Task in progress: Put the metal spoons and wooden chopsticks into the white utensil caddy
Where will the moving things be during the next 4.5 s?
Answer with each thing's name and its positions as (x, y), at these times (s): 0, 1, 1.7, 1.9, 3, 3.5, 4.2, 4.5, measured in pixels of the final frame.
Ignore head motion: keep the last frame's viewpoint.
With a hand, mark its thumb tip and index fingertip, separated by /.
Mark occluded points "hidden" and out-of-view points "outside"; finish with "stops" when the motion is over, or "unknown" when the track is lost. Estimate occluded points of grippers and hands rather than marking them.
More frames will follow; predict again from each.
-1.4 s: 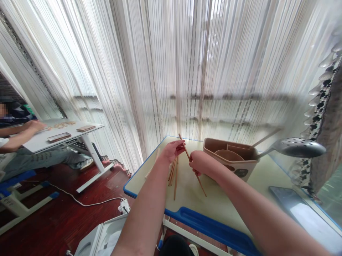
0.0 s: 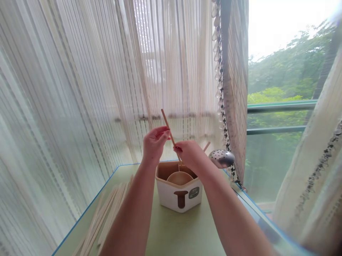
brown wooden chopstick: (172, 137) (177, 145) (185, 151) (192, 151) (203, 148) stops
brown wooden chopstick: hidden hidden hidden hidden (134, 237) (145, 225) (136, 223) (137, 220)
left hand: (171, 132)/(169, 128) (178, 137)/(175, 134) (189, 152)/(188, 149) (193, 158)/(194, 156) (128, 185)/(129, 181) (120, 187)/(123, 184) (123, 182)/(122, 180) (119, 175)/(121, 171)
right hand: (176, 149)/(175, 152) (180, 161)/(181, 159) (212, 128)/(211, 134) (209, 139)/(210, 144) (149, 248)/(140, 238) (138, 219)/(139, 220) (131, 211)/(130, 211) (131, 204)/(132, 210)

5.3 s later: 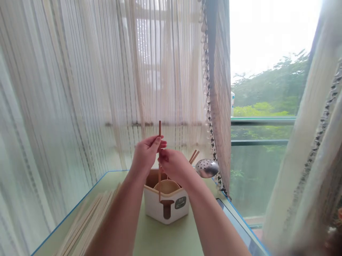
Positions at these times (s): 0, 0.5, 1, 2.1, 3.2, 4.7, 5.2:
brown wooden chopstick: (160, 161) (158, 158) (163, 140) (165, 144) (187, 161) hidden hidden
left hand: (161, 136)/(162, 137) (154, 136)/(154, 135) (161, 138)/(160, 132) (165, 138)/(166, 133) (186, 163)/(190, 162) (190, 171)/(188, 164) (110, 168)/(115, 172)
right hand: (161, 159)/(158, 163) (159, 158)/(158, 161) (170, 148)/(168, 152) (169, 152)/(168, 158) (201, 142)/(203, 152) (223, 134)/(219, 143) (173, 190)/(166, 190)

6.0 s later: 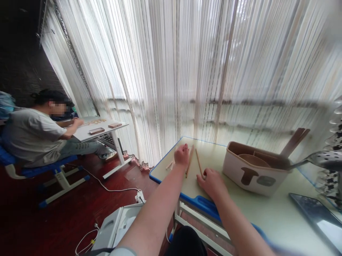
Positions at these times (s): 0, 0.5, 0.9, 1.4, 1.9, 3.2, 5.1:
brown wooden chopstick: (199, 164) (205, 157) (197, 155) (197, 153) (198, 156) (277, 120) (282, 141)
left hand: (186, 145)/(189, 149) (190, 146)/(189, 146) (193, 147)/(193, 146) (195, 148)/(194, 147) (198, 149)/(198, 150) (284, 112)/(283, 108) (282, 146)/(284, 143)
right hand: (201, 174)/(204, 176) (213, 172)/(212, 174) (208, 171)/(206, 172) (208, 172)/(204, 170) (205, 170)/(204, 174) (275, 130)/(273, 134) (296, 169)/(277, 167)

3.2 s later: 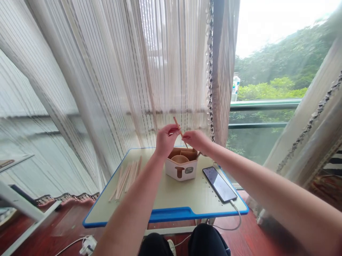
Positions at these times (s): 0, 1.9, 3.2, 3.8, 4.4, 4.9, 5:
brown wooden chopstick: (181, 134) (191, 142) hidden hidden hidden hidden hidden
brown wooden chopstick: hidden hidden hidden (138, 178) (141, 179) (131, 178) (127, 180)
left hand: (181, 131)/(180, 127) (191, 145)/(192, 143) (131, 166)/(134, 162) (120, 185)/(122, 178) (130, 182)/(131, 176) (128, 179)/(132, 176) (123, 179)/(129, 178)
right hand: (183, 139)/(184, 142) (200, 157)/(194, 158) (140, 200)/(137, 195) (137, 192)/(140, 193) (151, 190)/(147, 191) (148, 190)/(145, 182) (147, 191)/(142, 185)

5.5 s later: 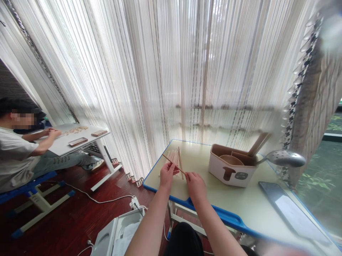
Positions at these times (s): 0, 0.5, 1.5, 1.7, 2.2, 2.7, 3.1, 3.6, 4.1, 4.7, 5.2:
brown wooden chopstick: (175, 165) (190, 151) (253, 122) (255, 128) (251, 140) (255, 147) hidden hidden hidden hidden hidden
brown wooden chopstick: (181, 163) (181, 163) (181, 163) (181, 163) (181, 163) (181, 163) (181, 163) (181, 163) (183, 161) (190, 163) (179, 155)
left hand: (174, 163)/(175, 164) (192, 149)/(191, 148) (256, 117)/(252, 116) (259, 125)/(256, 125) (254, 144)/(252, 144) (254, 151)/(254, 152) (252, 151)/(248, 142) (177, 147)/(176, 144) (167, 157)/(168, 156) (174, 160)/(175, 159) (175, 159)/(174, 155)
right hand: (187, 174)/(185, 176) (197, 166)/(193, 165) (259, 133)/(254, 132) (266, 136)/(262, 137) (267, 140)/(265, 140) (268, 142)/(270, 145) (281, 130)/(278, 127) (193, 168)/(191, 169) (185, 180)/(183, 176) (195, 177)/(195, 178) (193, 174)/(190, 177)

